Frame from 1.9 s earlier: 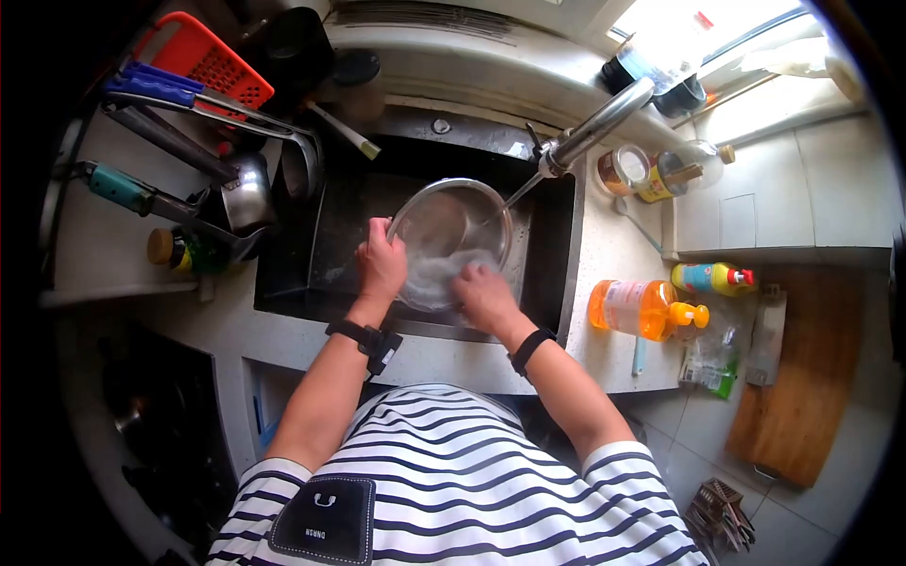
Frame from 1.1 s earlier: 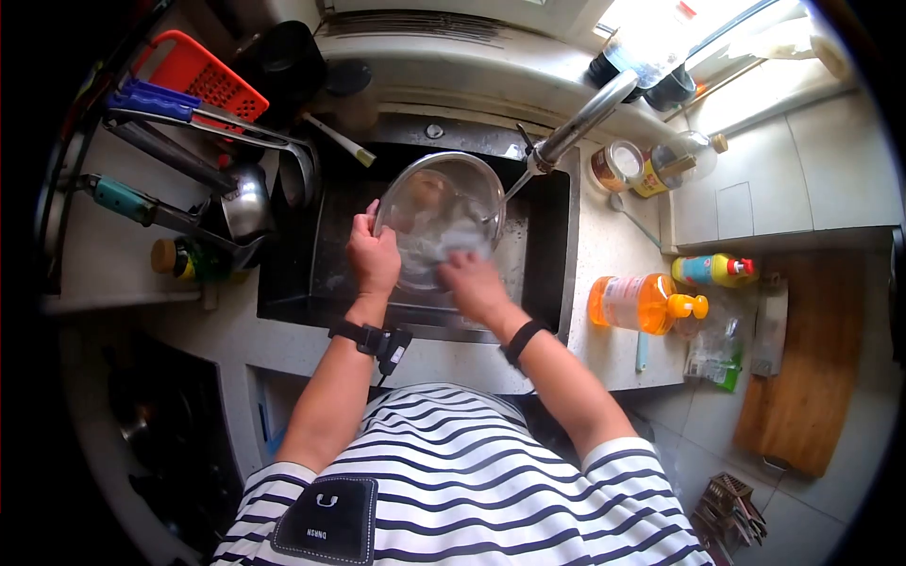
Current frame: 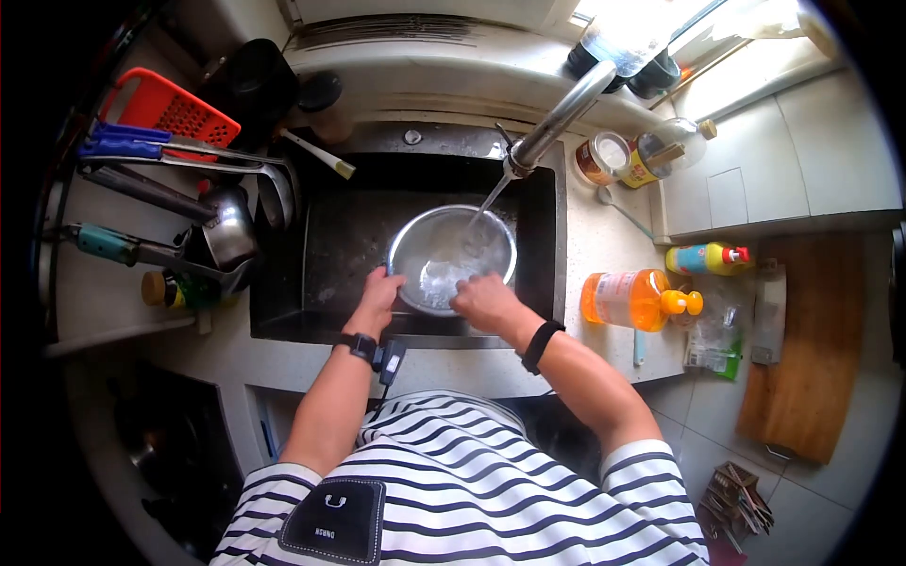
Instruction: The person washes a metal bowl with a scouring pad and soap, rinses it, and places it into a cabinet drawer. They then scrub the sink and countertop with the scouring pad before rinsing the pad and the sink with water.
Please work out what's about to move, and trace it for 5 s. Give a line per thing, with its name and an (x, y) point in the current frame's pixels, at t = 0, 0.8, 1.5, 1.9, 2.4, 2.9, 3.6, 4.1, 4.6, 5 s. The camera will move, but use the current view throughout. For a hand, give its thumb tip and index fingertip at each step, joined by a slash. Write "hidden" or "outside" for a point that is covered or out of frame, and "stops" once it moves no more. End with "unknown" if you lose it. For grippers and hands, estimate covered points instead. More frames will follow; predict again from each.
metal bowl with green outside: (453, 259) (447, 235) (433, 248) (444, 236) (439, 242) (416, 231) (461, 264) (454, 272) (462, 272) (477, 258)
gray scouring pad: (462, 284) (448, 263) (453, 265) (433, 272) (480, 218) (433, 261) (465, 217) (464, 202) (474, 202) (508, 194)
left hand: (403, 277)/(403, 268) (402, 261)/(397, 250) (389, 268)/(384, 257) (402, 254)/(397, 235) (399, 258)/(394, 224) (371, 257)/(366, 244) (427, 247)/(420, 250) (460, 244)/(452, 241) (469, 241)/(460, 239) (469, 231)/(468, 231)
right hand: (464, 307)/(465, 310) (463, 293)/(463, 291) (450, 304)/(447, 302) (441, 305)/(430, 282) (460, 254)/(454, 240) (440, 294)/(432, 285) (464, 241)/(474, 223) (466, 222)/(472, 198) (472, 218)/(478, 206) (499, 197)/(512, 182)

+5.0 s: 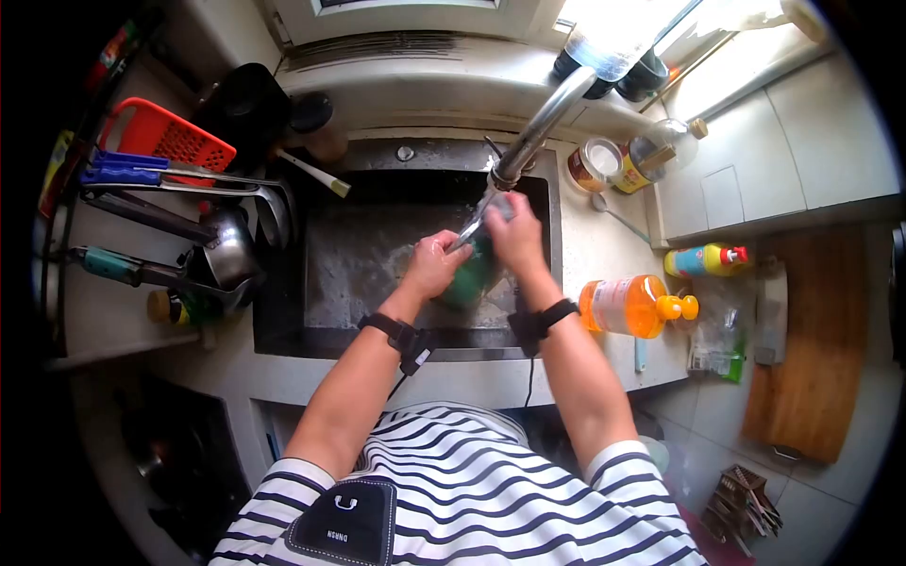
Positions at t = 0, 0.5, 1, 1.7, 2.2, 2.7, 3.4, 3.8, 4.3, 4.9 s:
metal bowl with green outside: (470, 272) (470, 260) (449, 252) (460, 267) (446, 256) (470, 247) (458, 243) (418, 245) (415, 249) (443, 247)
gray scouring pad: (498, 207) (471, 209) (515, 264) (496, 213) (519, 270) (535, 248) (454, 305) (477, 306) (561, 291) (553, 296)
left hand: (462, 245)/(461, 245) (456, 221)/(472, 225) (395, 248)/(421, 246) (414, 257)/(420, 270) (377, 247)/(409, 244) (405, 246)/(432, 254) (424, 278)/(429, 277) (393, 283)/(400, 280) (388, 284)/(388, 281) (411, 286)/(414, 283)
right hand: (488, 210)/(502, 194) (468, 228)/(476, 210) (518, 255)/(518, 248) (495, 210)/(494, 205) (517, 245)/(509, 246) (526, 237)/(519, 230) (459, 305)/(442, 293) (489, 312)/(478, 285) (556, 289)/(563, 275) (547, 294)/(554, 280)

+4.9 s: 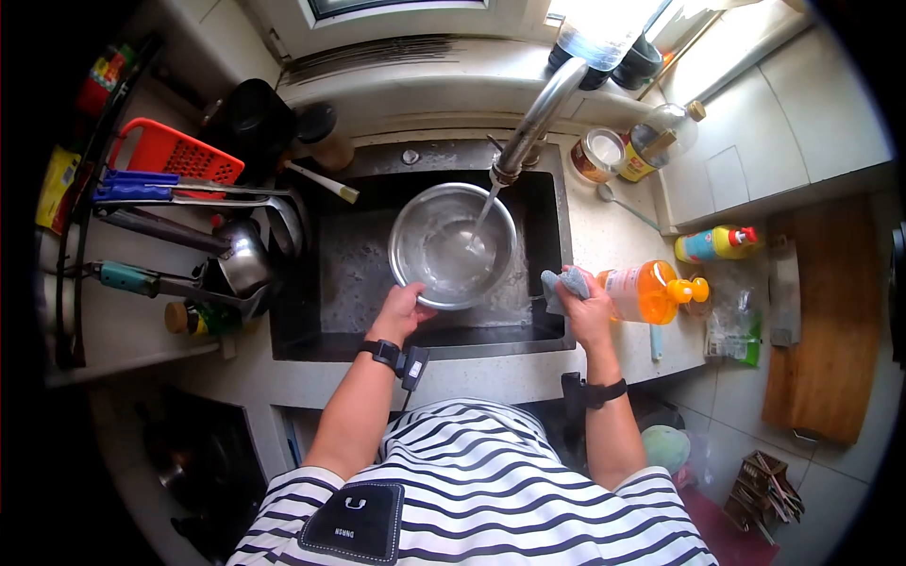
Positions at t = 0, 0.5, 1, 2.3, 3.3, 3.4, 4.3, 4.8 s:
metal bowl with green outside: (453, 246) (455, 256) (433, 240) (462, 255) (423, 226) (432, 237) (445, 253) (432, 263)
gray scouring pad: (563, 287) (573, 287) (563, 290) (514, 305) (467, 330) (471, 317) (541, 227) (492, 186)
left hand: (424, 286)/(427, 283) (420, 285)/(421, 279) (405, 276)/(402, 272) (423, 289)/(421, 282) (481, 280)/(453, 225) (455, 271)/(420, 222) (412, 292)/(416, 292) (398, 299)/(403, 296)
right hand: (558, 285)/(564, 271) (567, 285)/(575, 271) (556, 287)/(564, 274) (502, 279)/(519, 266) (444, 289)/(440, 285) (455, 286)/(453, 280) (524, 191)/(524, 194) (480, 159)/(484, 138)

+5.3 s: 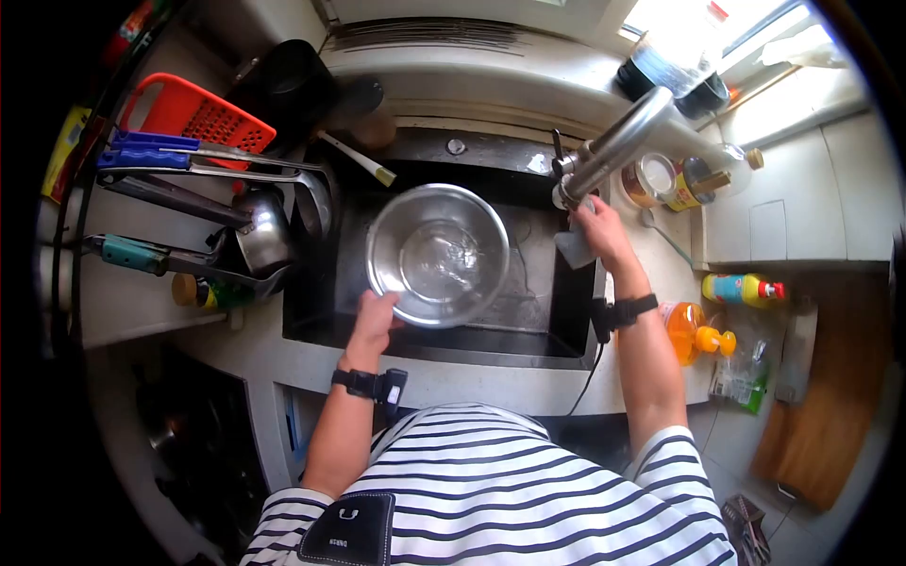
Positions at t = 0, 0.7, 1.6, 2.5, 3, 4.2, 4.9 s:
metal bowl with green outside: (437, 255) (429, 264) (458, 302) (460, 298) (442, 311) (371, 475) (328, 523)
gray scouring pad: (575, 243) (626, 266) (632, 275) stops
left hand: (396, 293)/(401, 292) (391, 301)/(391, 297) (449, 347)/(458, 344) (420, 330)/(413, 315) (425, 345)/(428, 299) (338, 513)/(338, 489) (348, 541)/(346, 537)
right hand: (572, 205)/(571, 200) (620, 276)/(638, 255) (437, 336)/(444, 281) (526, 331)/(528, 316) (489, 373)/(499, 369) (459, 467)/(445, 443) (344, 529)/(338, 521)

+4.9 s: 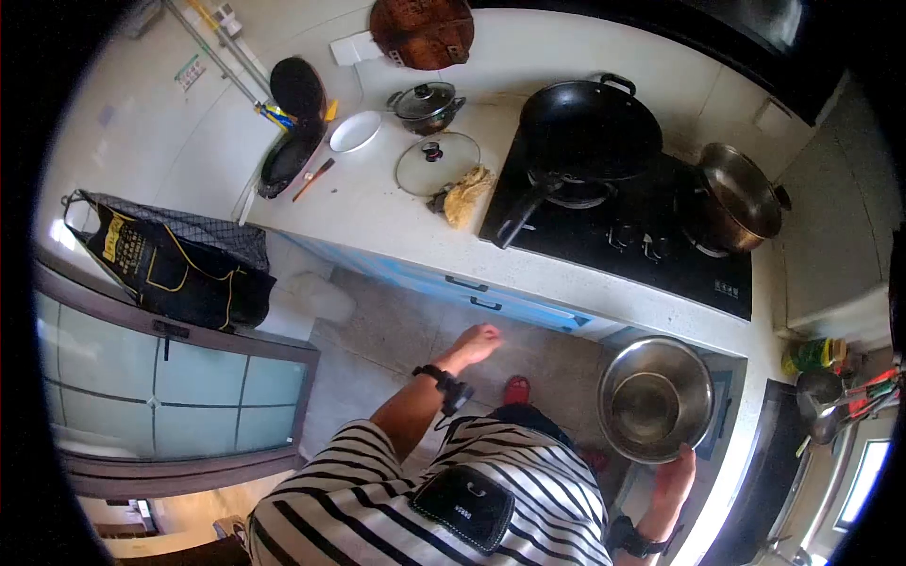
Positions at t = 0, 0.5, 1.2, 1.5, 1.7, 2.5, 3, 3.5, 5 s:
metal bowl with green outside: (655, 400) (577, 351) (523, 340) (546, 328) (567, 320) (626, 371) (718, 463) (774, 509) (741, 559)
left hand: (501, 343)/(496, 334) (509, 350)/(515, 351) (466, 343)/(467, 348) (488, 332)/(489, 335) (507, 322)/(507, 325) (582, 354)/(571, 352) (714, 440)/(712, 434) (781, 479)/(777, 481) (769, 527)/(764, 528)
right hand: (687, 446)/(682, 432) (629, 386)/(623, 370) (645, 434)/(649, 433) (624, 510)/(618, 514) (589, 521)/(586, 522) (606, 523)/(601, 522) (695, 543)/(689, 538) outside/(696, 565) (565, 548)/(563, 544)

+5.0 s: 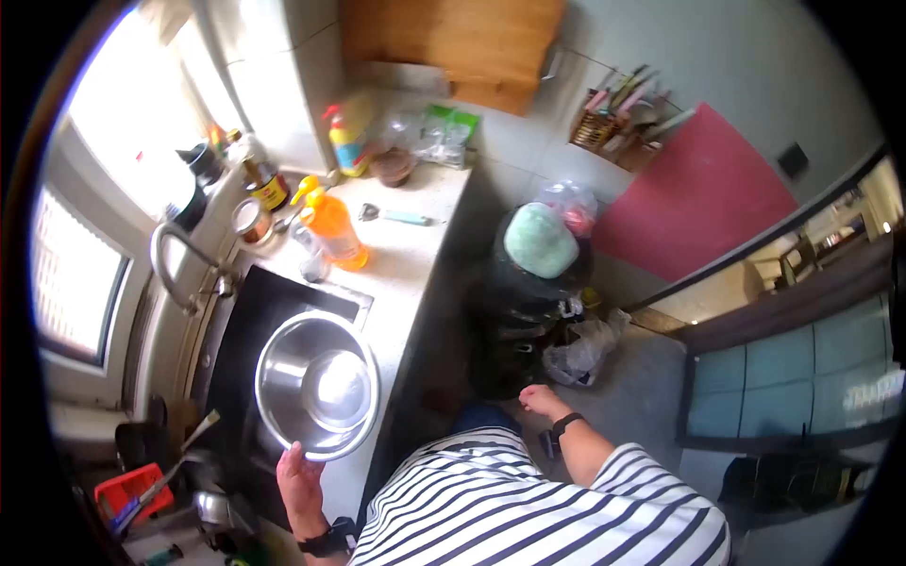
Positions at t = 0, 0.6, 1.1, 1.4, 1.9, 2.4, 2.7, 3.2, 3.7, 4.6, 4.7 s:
metal bowl with green outside: (317, 385) (317, 404) (304, 432) (302, 446) (304, 465) (301, 493) (246, 430) (287, 428) (439, 501) (524, 511) (530, 518)
left hand: (295, 443)/(302, 440) (309, 460)/(313, 453) (313, 483)/(317, 477) (312, 493)/(317, 486) (319, 505)/(325, 498) (327, 542)/(329, 532) outside (609, 501)/(612, 497) (578, 546)/(576, 543) (565, 541)/(560, 545) (555, 540)/(552, 544)
right hand: (520, 398)/(519, 398) (523, 390)/(522, 391) (504, 379)/(504, 381) (503, 378)/(504, 381) (405, 386)/(403, 382) (321, 439)/(315, 437) (290, 418)/(285, 424) (336, 414)/(337, 422) (427, 475)/(426, 474) (525, 514)/(512, 514) (532, 526)/(518, 523)

